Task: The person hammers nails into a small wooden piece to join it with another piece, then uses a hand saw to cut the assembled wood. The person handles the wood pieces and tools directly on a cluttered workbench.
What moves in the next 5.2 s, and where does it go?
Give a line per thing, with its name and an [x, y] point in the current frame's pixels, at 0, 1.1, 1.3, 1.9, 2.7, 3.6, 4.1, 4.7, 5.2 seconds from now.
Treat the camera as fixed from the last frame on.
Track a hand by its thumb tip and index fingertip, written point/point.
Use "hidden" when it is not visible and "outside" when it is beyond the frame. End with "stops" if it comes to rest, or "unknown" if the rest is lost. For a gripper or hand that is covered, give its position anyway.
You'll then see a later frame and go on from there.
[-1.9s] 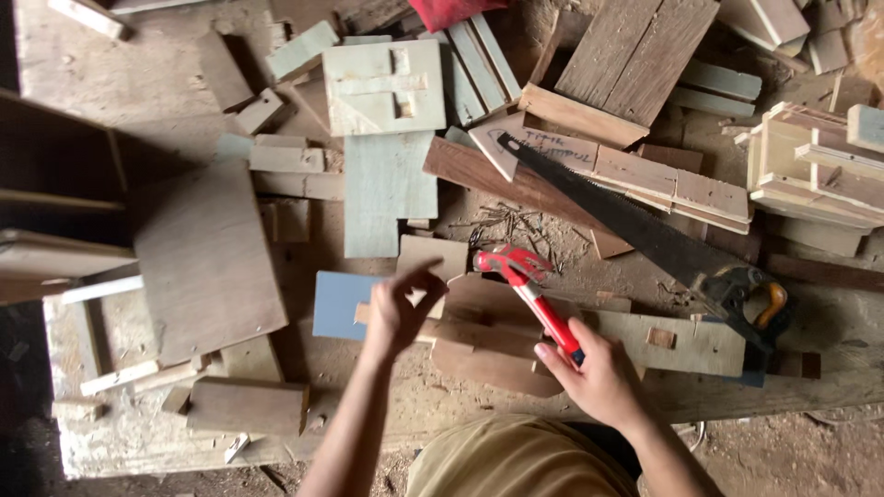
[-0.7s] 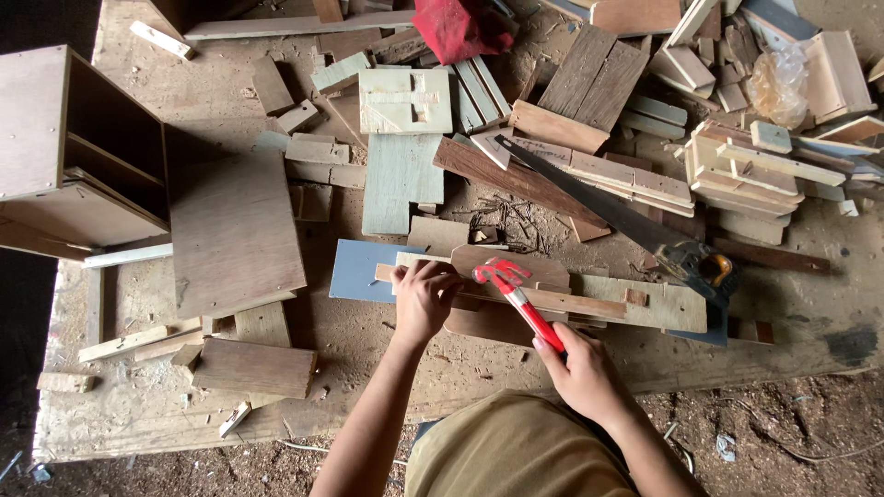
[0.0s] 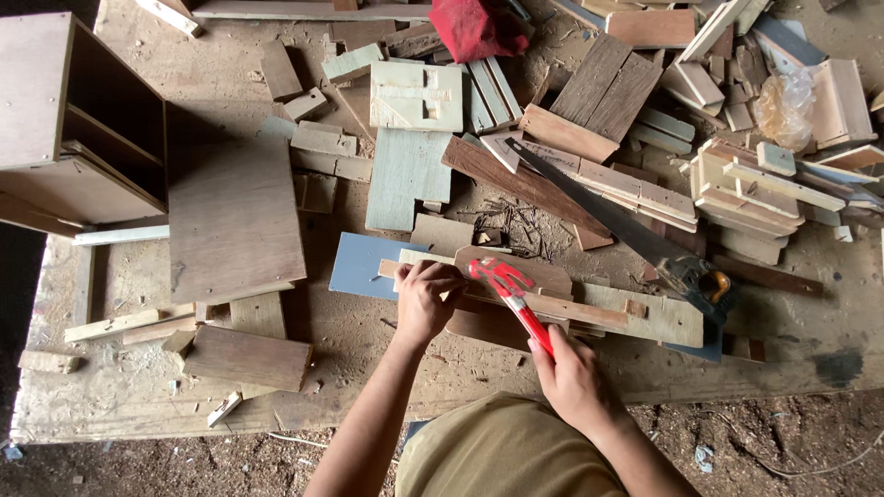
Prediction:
red claw hammer: [524, 313] [536, 301] [522, 305] [566, 283] [581, 291] [579, 318] [517, 318] [515, 316] [592, 306]
left hand: [463, 286]/[464, 282] [454, 289]/[455, 275] [455, 286]/[455, 274] [454, 286]/[456, 272] [454, 282]/[455, 272] [452, 283]/[455, 276] [452, 285]/[456, 276] [450, 286]/[455, 278] [454, 305]/[476, 288]
right hand: [533, 339]/[539, 341] [546, 337]/[552, 344] [539, 333]/[546, 331] [570, 330]/[569, 326] [573, 327]/[577, 321] [562, 340]/[570, 321] [523, 344]/[527, 322] [519, 337]/[528, 329] [588, 333]/[599, 345]

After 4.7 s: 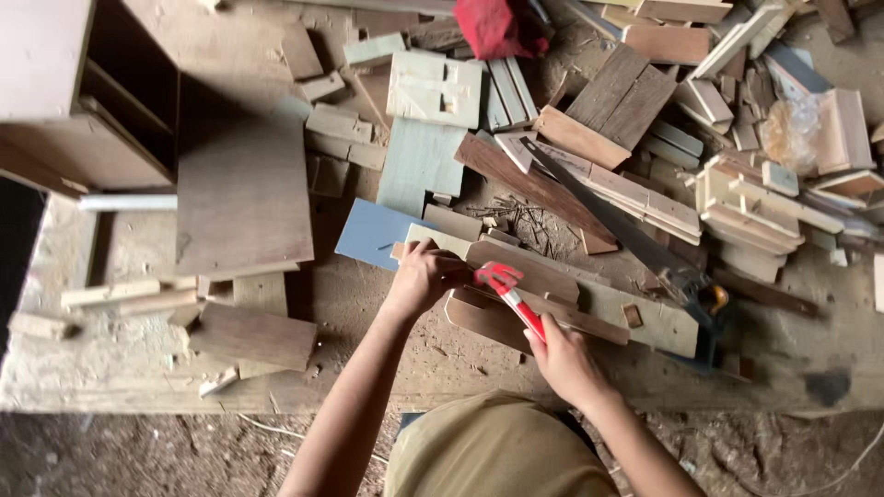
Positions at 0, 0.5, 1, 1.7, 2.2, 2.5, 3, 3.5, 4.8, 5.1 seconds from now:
red claw hammer: [522, 309] [598, 304] [619, 285] [616, 269] [604, 245] [596, 236] [603, 243] [616, 252] [543, 253] [540, 252]
wooden assembly of strips and cut-corner panels: [511, 293] [507, 290] [502, 300] [515, 278] [520, 280] [520, 280] [520, 280] [520, 280] [502, 275] [499, 275]
left hand: [460, 276]/[465, 268] [461, 296]/[484, 280] [467, 303]/[482, 292] [486, 284]/[493, 261] [509, 220]/[509, 218] [507, 229]/[495, 233] [490, 229]/[488, 227] [501, 248]/[502, 250] [536, 272]/[534, 269] [535, 271]/[535, 267]
right hand: [525, 330]/[533, 323] [594, 329]/[603, 342] [610, 311]/[615, 315] [610, 296]/[614, 303] [600, 264]/[608, 266] [593, 257]/[600, 259] [601, 264]/[610, 268] [615, 277]/[622, 277] [545, 290]/[562, 260] [548, 279]/[553, 266]

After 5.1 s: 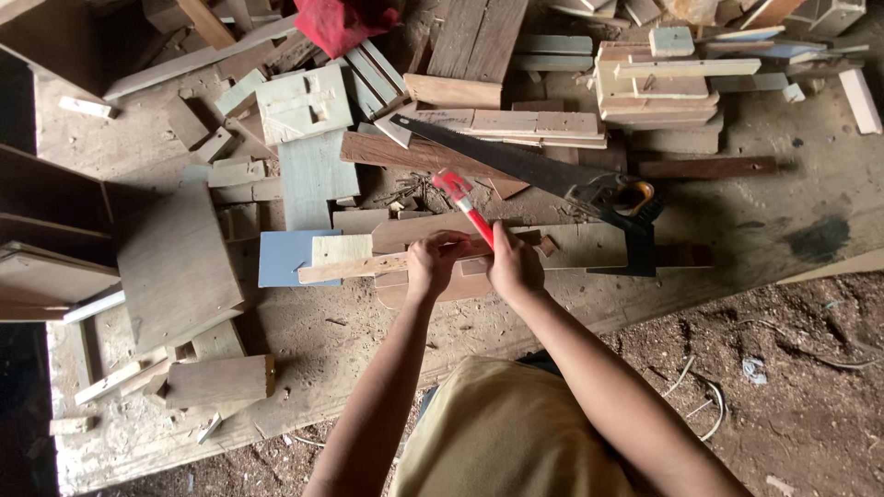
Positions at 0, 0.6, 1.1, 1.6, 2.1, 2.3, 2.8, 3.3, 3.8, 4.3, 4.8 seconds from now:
red claw hammer: [477, 221] [508, 226] [521, 239] [530, 235] [521, 252] [522, 251] [523, 255] [520, 260] [527, 253] [523, 265] [519, 270]
left hand: [464, 243]/[464, 240] [465, 247]/[468, 238] [464, 243]/[456, 233] [467, 243]/[465, 235] [466, 242]/[445, 239] [466, 243]/[445, 242] [465, 242]/[444, 241] [465, 242]/[444, 239] [465, 243]/[448, 240] [462, 245]/[447, 241] [463, 255]/[453, 235]
right hand: [495, 245]/[495, 231] [507, 263]/[522, 251] [521, 277]/[530, 264] [529, 272]/[541, 267] [533, 271]/[539, 255] [538, 275]/[541, 251] [537, 278]/[541, 254] [534, 283]/[537, 258] [536, 279]/[546, 260] [533, 290]/[537, 270] [534, 294]/[542, 280]

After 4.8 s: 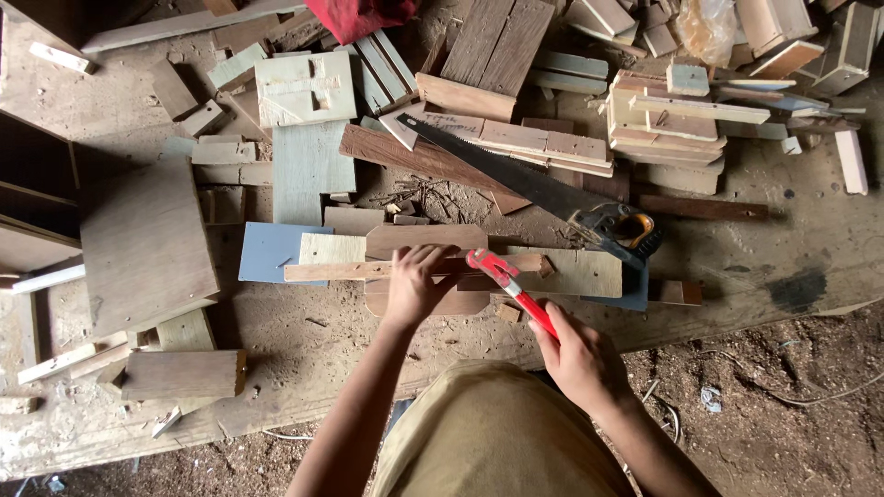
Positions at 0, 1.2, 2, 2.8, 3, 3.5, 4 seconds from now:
red claw hammer: [522, 297] [570, 315] [569, 311] [538, 287] [544, 322] [559, 282] [545, 262]
wooden assembly of strips and cut-corner panels: [425, 269] [429, 269] [429, 266] [436, 272] [432, 268] [437, 272] [420, 288]
left hand: [462, 271]/[453, 250] [464, 270]/[462, 264] [464, 272]/[461, 261] [462, 270]/[460, 263] [463, 274]/[460, 261] [458, 281]/[458, 252] [423, 286]/[411, 267]
right hand: [535, 324]/[544, 309] [557, 334]/[567, 317] [558, 338]/[569, 345] [535, 305]/[548, 305] [537, 333]/[545, 336] [555, 310]/[563, 322] [558, 292]/[558, 269]

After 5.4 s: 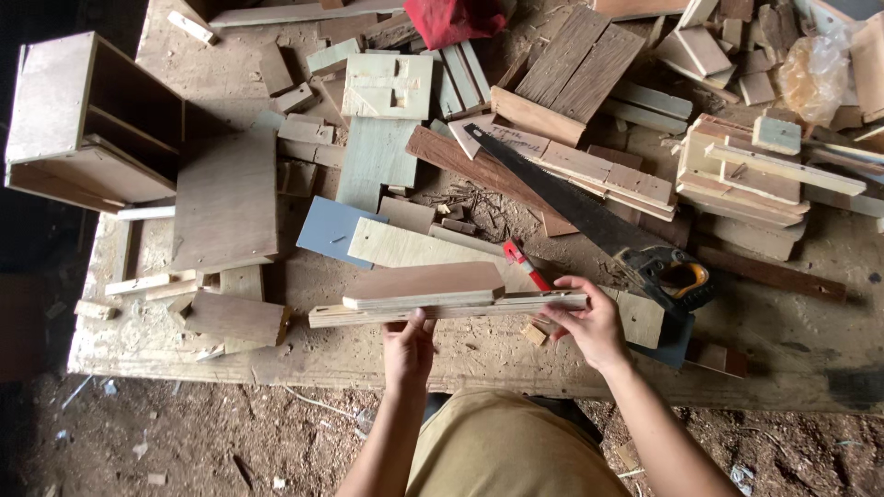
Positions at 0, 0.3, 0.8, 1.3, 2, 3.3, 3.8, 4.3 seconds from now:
wooden assembly of strips and cut-corner panels: [431, 294] [438, 293] [381, 318] [370, 325] [382, 323] [367, 320] [378, 324] [386, 325]
left hand: [419, 311]/[399, 290] [425, 322]/[412, 303] [370, 339]/[370, 326] [336, 334]/[355, 315] [324, 354]/[318, 317] [334, 301]/[344, 290] [351, 301]/[357, 286] [368, 346]/[372, 314]
right hand: [549, 306]/[553, 284] [563, 290]/[571, 263] [498, 330]/[515, 302] [492, 364]/[512, 341] [491, 363]/[510, 344] [491, 336]/[500, 329] [496, 334]/[503, 336] [469, 368]/[503, 328]

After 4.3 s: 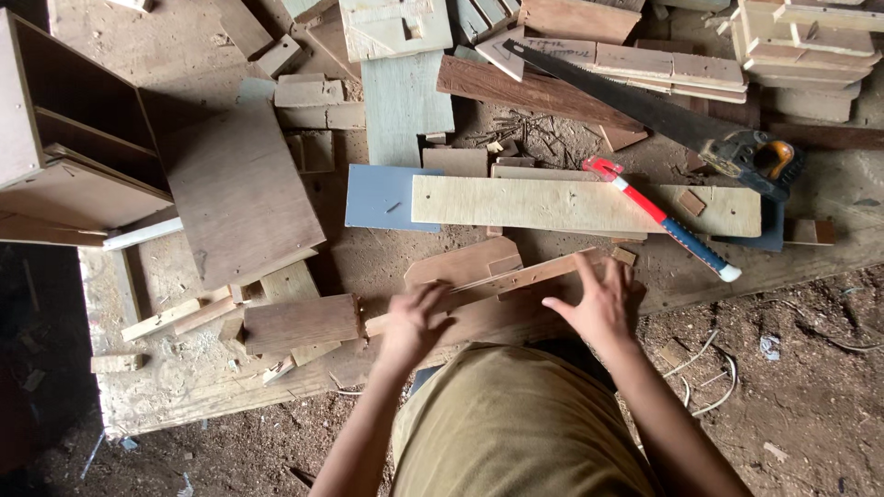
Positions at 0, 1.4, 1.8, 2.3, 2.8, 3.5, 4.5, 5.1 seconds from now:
wooden assembly of strips and cut-corner panels: [472, 289] [490, 301] [512, 232] [521, 199] [536, 199] [517, 214] [503, 235] [506, 235]
hand saw with black and orange handle: [666, 117] [666, 117] [666, 117] [635, 130] [679, 151] [577, 151] [564, 184] [564, 186]
left hand: [456, 317]/[450, 282] [515, 303]/[508, 298] [520, 235]/[521, 224] [538, 192]/[531, 163] [703, 200]/[709, 183] [534, 190]/[519, 179] [497, 180]/[487, 186] [503, 180]/[482, 183]
right hand: [556, 309]/[582, 259] [547, 313]/[577, 279] [642, 257]/[649, 241] [695, 198]/[715, 195] [744, 201]/[743, 185] [671, 247]/[677, 245] [667, 264]/[671, 265] [671, 268]/[676, 268]

